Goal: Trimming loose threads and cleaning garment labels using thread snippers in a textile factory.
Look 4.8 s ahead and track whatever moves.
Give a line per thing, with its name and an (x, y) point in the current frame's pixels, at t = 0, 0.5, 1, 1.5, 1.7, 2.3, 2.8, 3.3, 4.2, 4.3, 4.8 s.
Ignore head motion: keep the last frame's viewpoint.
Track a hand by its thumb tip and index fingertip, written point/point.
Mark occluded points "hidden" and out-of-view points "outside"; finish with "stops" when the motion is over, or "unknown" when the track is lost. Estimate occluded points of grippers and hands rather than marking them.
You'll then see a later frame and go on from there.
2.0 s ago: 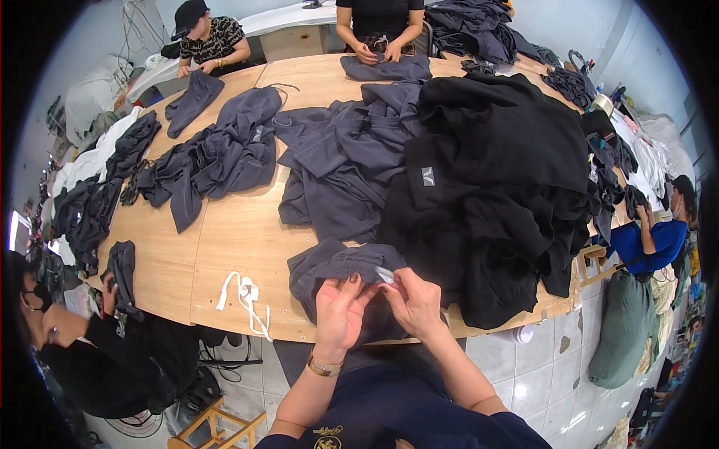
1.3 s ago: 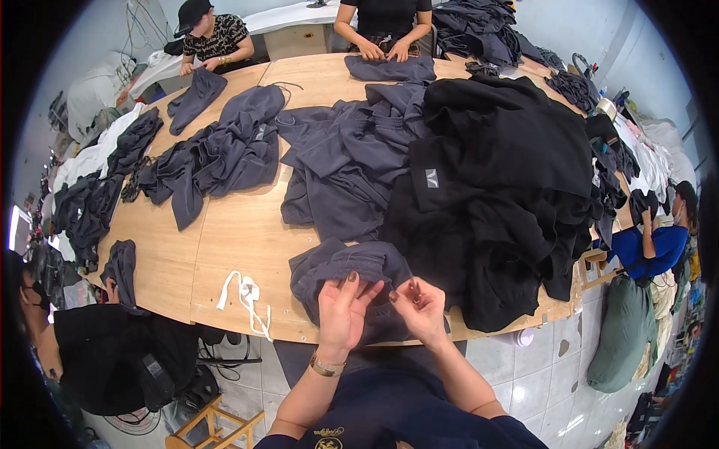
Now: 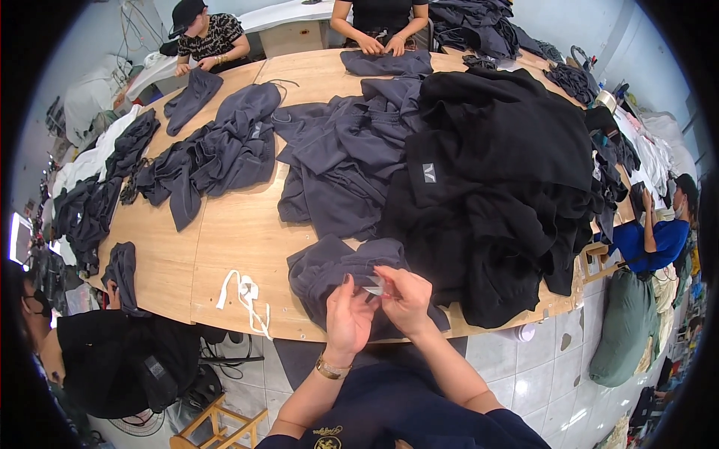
dark gray garment: (340, 276) (342, 274) (329, 279) (342, 280) (349, 270) (327, 276) (305, 289) (305, 287) (316, 293) (315, 295) (326, 282)
red thread snippers: (381, 290) (377, 276) (429, 277) (378, 289) (371, 283) (417, 277) (415, 271) (412, 270) (412, 281) (421, 281) (403, 271)
left hand: (343, 279)/(363, 276) (343, 277)/(364, 270) (286, 269)/(284, 235) (351, 285)/(375, 281) (341, 279)/(363, 273) (336, 270)/(352, 274) (325, 271)/(345, 265) (330, 270)/(349, 265) (364, 279)/(381, 299) (361, 276)/(375, 295) (341, 272)/(361, 266)
right hand: (380, 278)/(381, 271) (372, 277)/(373, 262) (416, 261)/(415, 262) (367, 290)/(380, 288) (366, 285)/(373, 285) (401, 276)/(396, 278) (397, 271)/(392, 277) (394, 270)/(393, 281) (391, 274)/(394, 289) (398, 273)/(399, 287) (377, 273)/(381, 276)

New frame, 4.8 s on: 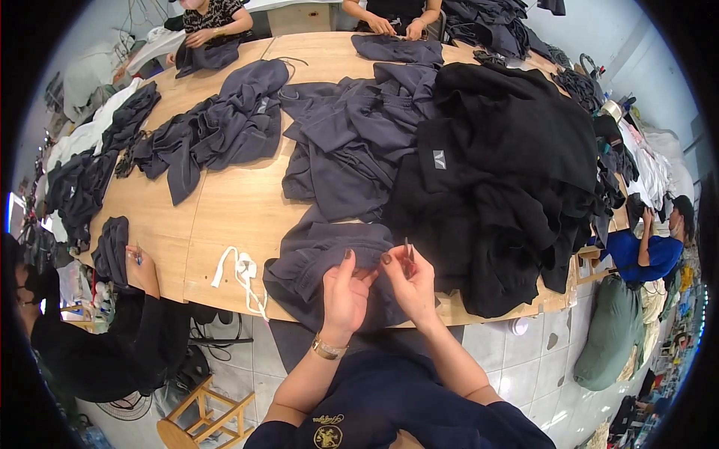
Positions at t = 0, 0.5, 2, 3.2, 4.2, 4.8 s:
red thread snippers: (408, 257) (421, 257) (401, 283) (392, 267) (383, 268) (375, 268)
left hand: (345, 255)/(366, 250) (351, 253)/(365, 250) (349, 263)/(358, 262) (342, 259)/(354, 253) (338, 257)/(352, 255) (343, 263)/(355, 260)
right hand: (382, 258)/(385, 261) (398, 254)/(397, 263) (377, 278)/(380, 284) (380, 269)/(390, 262) (379, 276)/(386, 268) (375, 278)/(384, 267)

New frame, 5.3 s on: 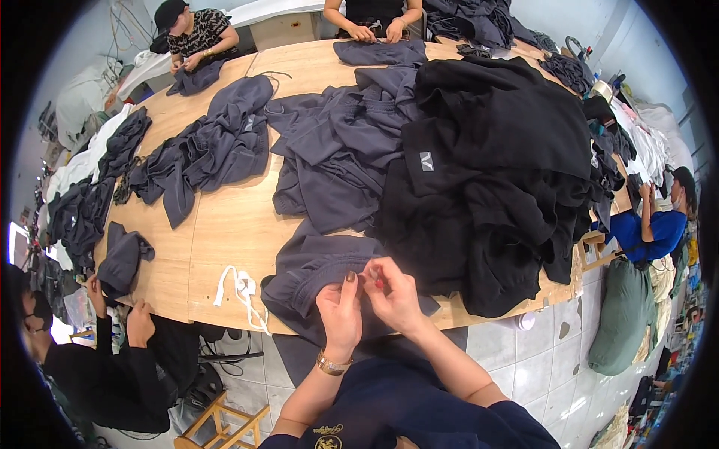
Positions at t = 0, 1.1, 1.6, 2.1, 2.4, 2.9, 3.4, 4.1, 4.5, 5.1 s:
red thread snippers: (376, 280) (395, 273) (423, 245) (422, 248) (420, 249) (419, 249) (418, 245) (418, 242) (420, 249) (379, 299)
left hand: (350, 280)/(357, 278) (361, 271)/(364, 263) (358, 270)/(355, 274) (357, 271)/(354, 276) (357, 272)/(355, 276) (359, 271)/(356, 275) (359, 267)/(355, 272) (361, 264)/(358, 268) (360, 269)/(360, 276) (344, 277)/(351, 272)
right hand: (365, 281)/(370, 272) (378, 275)/(383, 274) (408, 239)/(416, 241) (415, 243)/(417, 242) (414, 243)/(417, 243) (412, 245)/(415, 241) (412, 241)/(414, 238) (412, 238)/(415, 234) (414, 246)/(416, 241) (372, 285)/(372, 271)

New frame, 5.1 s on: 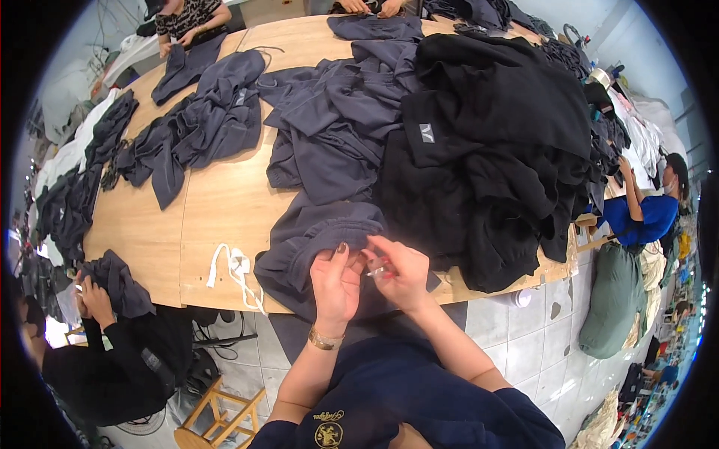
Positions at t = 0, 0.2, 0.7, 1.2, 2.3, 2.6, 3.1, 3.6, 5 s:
red thread snippers: (381, 269) (374, 274) (374, 271) (392, 255) (375, 243) (390, 246) (395, 243) (389, 243) (366, 245)
left hand: (344, 246)/(351, 241) (343, 247)/(349, 237) (358, 250)/(357, 243) (352, 246)/(356, 241) (344, 243)/(346, 243) (352, 244)/(352, 237) (359, 247)/(359, 244) (345, 241)/(345, 227) (356, 249)/(350, 238)
right hand: (373, 254)/(373, 240) (368, 257)/(367, 247) (374, 254)/(374, 239) (374, 248)/(376, 240) (371, 254)/(382, 245) (375, 246)/(376, 239) (379, 244)/(381, 241) (381, 250)/(386, 248) (372, 244)/(372, 233)

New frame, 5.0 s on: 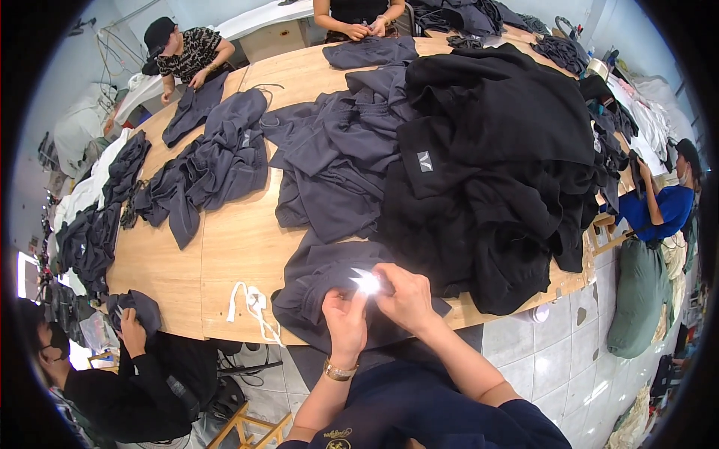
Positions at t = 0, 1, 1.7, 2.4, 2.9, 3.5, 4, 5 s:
red thread snippers: (372, 283) (421, 257) (401, 271) (384, 280) (396, 274) (391, 269) (382, 277) (380, 279)
left hand: (362, 288)/(356, 278) (352, 278)/(359, 268) (344, 274)/(355, 266) (346, 278)/(353, 271) (347, 276)/(355, 269) (340, 273)/(355, 265) (344, 276)/(351, 269) (344, 278)/(353, 274)
right hand: (378, 282)/(377, 271) (399, 271)/(401, 278) (393, 283)/(397, 279) (378, 290)/(397, 286) (381, 279)/(386, 277) (387, 278)/(390, 280) (380, 287)/(393, 281) (376, 288)/(390, 283)

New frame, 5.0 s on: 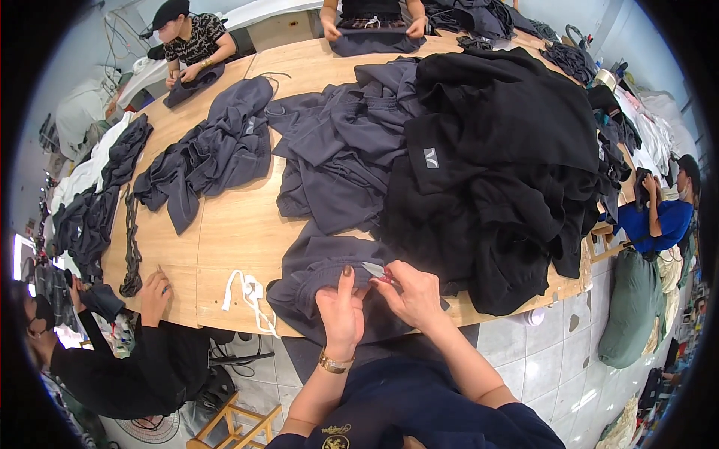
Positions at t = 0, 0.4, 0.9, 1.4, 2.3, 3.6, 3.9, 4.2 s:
red thread snippers: (381, 273) (392, 265) (366, 289) (388, 267) (380, 272) (396, 270) (389, 269) (384, 280)
right hand: (377, 282)/(390, 277) (381, 274)/(390, 271) (381, 285)/(375, 269) (377, 275)/(389, 273) (374, 282)/(393, 276) (396, 267)/(396, 258) (385, 275)/(393, 277) (375, 288)/(392, 287)

